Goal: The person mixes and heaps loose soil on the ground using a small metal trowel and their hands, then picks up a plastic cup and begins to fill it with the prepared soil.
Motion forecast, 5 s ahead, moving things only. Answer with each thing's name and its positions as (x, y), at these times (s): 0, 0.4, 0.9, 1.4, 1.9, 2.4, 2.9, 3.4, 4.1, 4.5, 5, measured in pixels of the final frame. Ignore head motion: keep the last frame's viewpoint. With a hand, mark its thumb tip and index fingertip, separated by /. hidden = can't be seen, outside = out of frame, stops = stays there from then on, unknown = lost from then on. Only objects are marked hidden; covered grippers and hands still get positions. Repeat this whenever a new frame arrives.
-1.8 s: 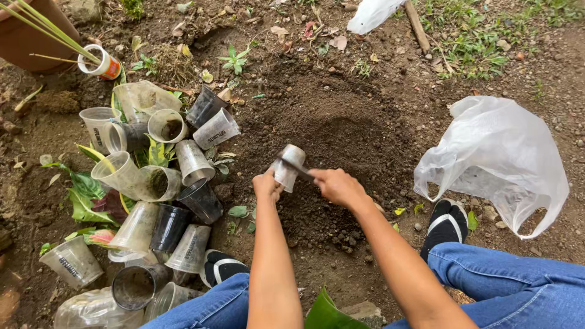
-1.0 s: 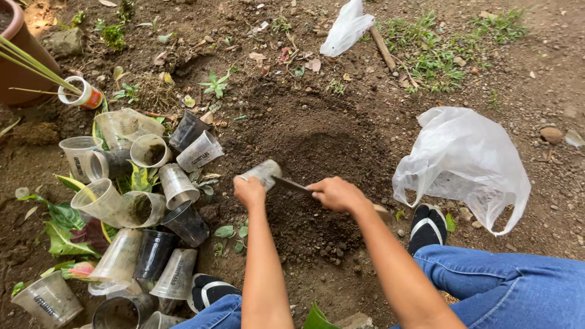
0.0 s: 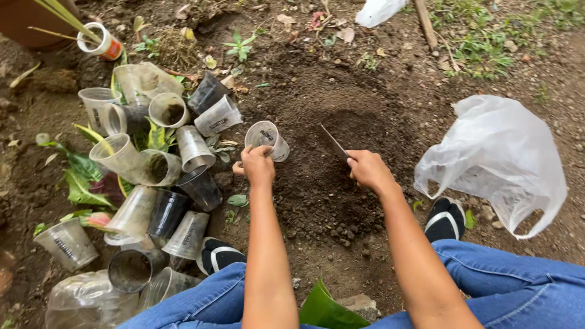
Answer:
clear plastic cup: (267, 142) (255, 130) (253, 130) (254, 127) (261, 128) stops
knife-like metal trowel with wooden handle: (341, 148) (324, 144) (299, 166) (321, 154) (353, 170) (345, 170) (378, 149) (362, 157) (352, 131) (391, 118) (365, 133)
left hand: (270, 154)/(271, 149) (263, 143)/(264, 138) (266, 145)/(264, 139) (281, 146)/(275, 133) (326, 149)/(303, 144) (324, 143)/(315, 135) (326, 112)/(311, 116) (343, 129)/(318, 120) (330, 100)/(320, 110) (320, 105)/(304, 106) (343, 109)/(325, 104)
right hand: (349, 159)/(342, 151) (335, 155)/(329, 148) (312, 174)/(307, 172) (334, 165)/(328, 159) (359, 177)/(355, 174) (349, 172)/(342, 171) (385, 156)/(379, 151) (363, 155)/(356, 157) (366, 145)/(361, 139) (396, 129)/(393, 124) (367, 135)/(363, 134)

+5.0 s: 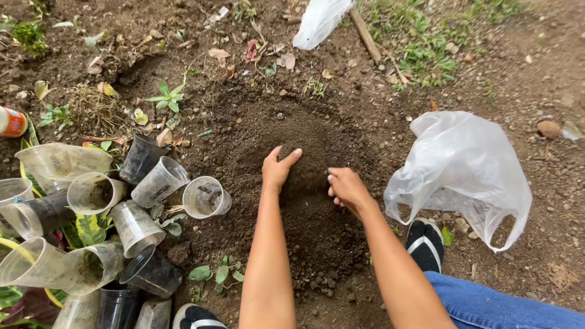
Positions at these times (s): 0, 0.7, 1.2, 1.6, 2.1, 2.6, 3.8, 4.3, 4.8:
knife-like metal trowel with wooden handle: (328, 174) (321, 174) (354, 192) (347, 203) (334, 213) (314, 195) (328, 204) (325, 195) (328, 187)
heap of loose dark soil: (300, 174) (305, 188) (302, 181) (307, 186) (308, 178) (294, 184) (305, 182) (299, 195) (299, 188)
left hand: (300, 153)/(280, 146) (294, 163)/(283, 158) (322, 233)/(276, 194) (316, 230)/(286, 198) (305, 188)/(291, 175) (284, 160)/(282, 170) (296, 183)/(284, 172) (288, 185)/(269, 166) (286, 194)/(279, 178)
right hand: (330, 177)/(326, 174) (335, 192)/(330, 179) (358, 206)/(359, 193) (348, 218)/(350, 202) (336, 219)/(330, 202) (323, 214)/(317, 189) (332, 209)/(323, 200) (336, 208)/(328, 188) (342, 205)/(332, 189)

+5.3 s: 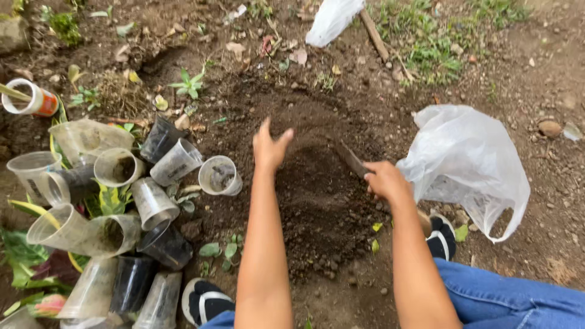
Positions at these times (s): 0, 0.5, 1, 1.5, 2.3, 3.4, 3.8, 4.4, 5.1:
knife-like metal trowel with wooden handle: (356, 164) (327, 181) (343, 179) (360, 210) (336, 178) (309, 164) (317, 163) (292, 160) (299, 147)
heap of loose dark soil: (309, 169) (303, 161) (305, 174) (310, 172) (302, 170) (290, 172) stops
left hand: (290, 134)/(260, 119) (314, 159)/(278, 154) (300, 153)/(293, 151) (332, 241)/(294, 201) (298, 180)/(289, 159) (290, 184)/(286, 193) (295, 193)/(289, 174) (268, 192)/(262, 181) (276, 167)/(270, 159)
right hand: (366, 174)/(359, 161) (331, 186)/(323, 178) (360, 191)/(349, 179) (369, 217)/(361, 210) (342, 189)/(332, 179) (324, 178)/(315, 166) (331, 178)/(322, 169) (311, 182)/(300, 175) (311, 168)/(303, 154)

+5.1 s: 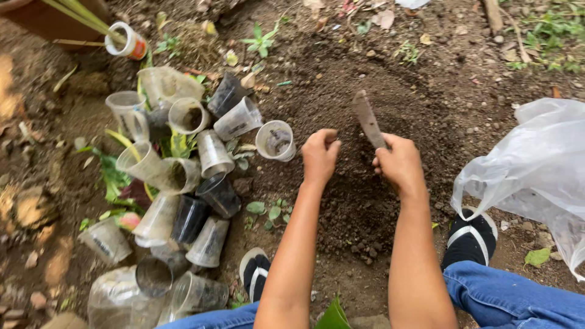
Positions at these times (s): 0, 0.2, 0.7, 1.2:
knife-like metal trowel with wooden handle: (371, 127) (364, 129) (319, 133) (241, 149)
left hand: (342, 144)/(338, 134) (341, 145)/(337, 136) (294, 136)/(292, 131) (192, 144)/(186, 139)
right hand: (379, 151)/(373, 135) (375, 151)/(369, 135) (332, 153)/(324, 141) (256, 168)/(251, 157)

